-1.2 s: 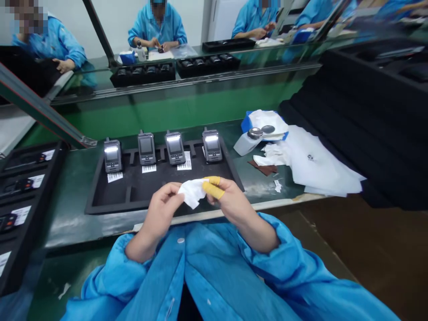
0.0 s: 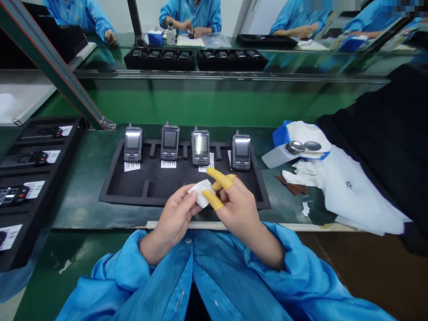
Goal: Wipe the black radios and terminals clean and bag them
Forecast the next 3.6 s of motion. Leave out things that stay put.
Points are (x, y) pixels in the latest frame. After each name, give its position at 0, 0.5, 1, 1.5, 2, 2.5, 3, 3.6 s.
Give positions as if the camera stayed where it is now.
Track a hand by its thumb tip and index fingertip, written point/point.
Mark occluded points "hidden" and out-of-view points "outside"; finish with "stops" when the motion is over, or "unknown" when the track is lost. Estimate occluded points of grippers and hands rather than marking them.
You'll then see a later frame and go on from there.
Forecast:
white wiping cloth: (201, 193) (210, 153) (196, 147) (198, 157) (174, 135) (171, 134) (172, 135) (136, 153)
left hand: (198, 189)/(201, 186) (203, 184)/(205, 174) (210, 185)/(206, 170) (210, 185)/(208, 172) (176, 177)/(179, 168) (175, 177)/(177, 167) (165, 176)/(170, 170) (138, 174)/(143, 168)
right hand: (207, 191)/(203, 176) (217, 156)/(207, 152) (200, 153)/(197, 154) (201, 157)/(197, 158) (182, 131)/(174, 133) (175, 138)/(171, 142) (178, 135)/(166, 136) (142, 150)/(140, 155)

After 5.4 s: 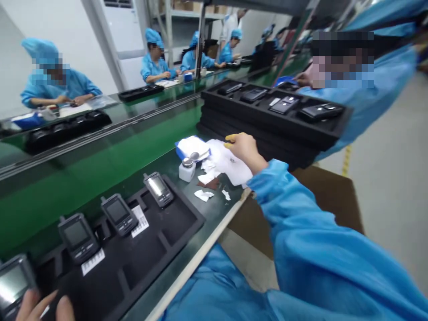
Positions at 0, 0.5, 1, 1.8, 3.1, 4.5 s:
black handheld radio: (158, 189) (158, 189) (158, 189) (159, 191) (95, 228) (146, 224)
translucent white bag: (231, 162) (229, 160) (209, 166) (134, 267) (137, 267) (147, 235)
right hand: (226, 146)/(227, 142) (225, 153)/(229, 152) (200, 154)/(201, 157) (135, 176)/(140, 175) (80, 190)/(91, 182) (119, 223)/(116, 214)

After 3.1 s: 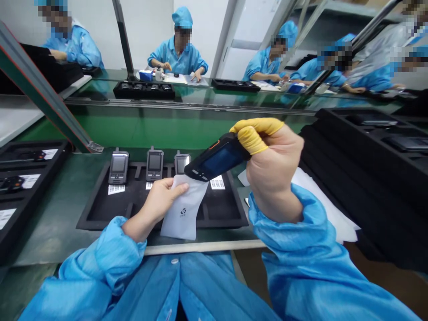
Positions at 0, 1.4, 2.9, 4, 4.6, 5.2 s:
black handheld radio: (218, 158) (210, 186) (219, 194) stops
black handheld radio: (182, 164) (182, 164) (182, 164) (183, 170) (197, 130) (191, 131)
translucent white bag: (183, 209) (209, 194) (209, 177) stops
translucent white bag: hidden hidden (312, 177) (155, 197) (160, 193) (168, 195)
left hand: (194, 186)/(186, 189) (217, 171)/(212, 182) (246, 169)/(234, 161) (146, 170)/(149, 168) (165, 167)/(157, 162) (169, 167)/(161, 163)
right hand: (240, 125)/(235, 126) (213, 168)/(213, 162) (324, 163)/(323, 166) (176, 152)/(178, 154) (215, 88)/(203, 96) (208, 90)/(197, 94)

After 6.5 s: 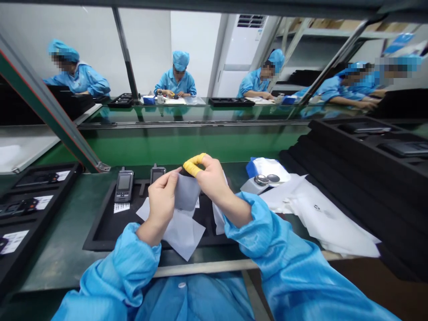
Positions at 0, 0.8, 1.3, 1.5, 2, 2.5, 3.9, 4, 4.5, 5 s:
black handheld radio: (187, 192) (204, 195) (193, 204) (192, 210) (189, 207) stops
black handheld radio: (158, 175) (158, 175) (158, 175) (158, 175) (158, 175) (157, 181) (177, 148) (179, 148) (167, 157) (160, 153)
translucent white bag: (185, 203) (203, 184) (190, 197) (190, 203) stops
translucent white bag: (177, 230) (177, 230) (177, 230) (177, 230) (151, 219) (97, 219) (75, 237) (97, 239) (103, 224) (102, 216)
left hand: (177, 170)/(180, 169) (164, 194)/(158, 200) (161, 208)/(159, 220) (162, 227)/(162, 229) (144, 230)/(147, 235) (129, 205)/(129, 208) (145, 199)/(143, 200) (142, 192)/(145, 202) (146, 199)/(145, 200) (151, 202)/(148, 201)
right hand: (182, 164)/(184, 169) (197, 184)/(202, 172) (186, 196)/(189, 187) (191, 196)/(196, 180) (165, 207)/(166, 210) (150, 173)/(154, 167) (190, 115)/(188, 115) (193, 113)/(189, 114) (178, 123)/(177, 125) (167, 120)/(163, 123)

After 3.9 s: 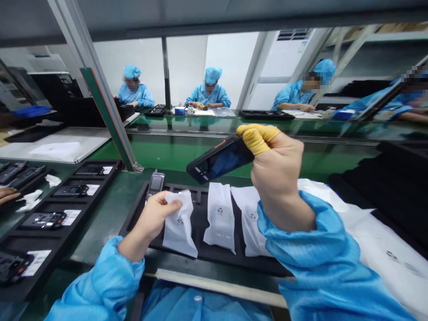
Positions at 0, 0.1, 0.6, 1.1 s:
black handheld radio: (221, 160) (223, 160) (209, 167) (202, 163)
translucent white bag: (179, 221) (191, 227) (182, 219) (181, 213)
right hand: (244, 132)/(238, 131) (248, 131)/(240, 131) (230, 138)/(224, 139) (220, 134)/(211, 136)

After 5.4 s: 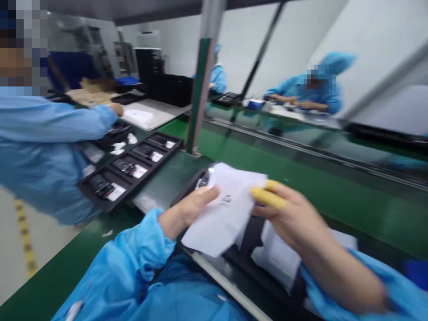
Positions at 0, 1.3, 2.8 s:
black handheld radio: hidden (221, 170) (252, 159)
translucent white bag: (224, 207) (185, 193) (213, 204)
left hand: (228, 187)/(238, 198) (191, 184)/(183, 185) (227, 188)/(214, 196)
right hand: (244, 185)/(239, 186) (227, 156)/(224, 156) (280, 123)/(274, 129)

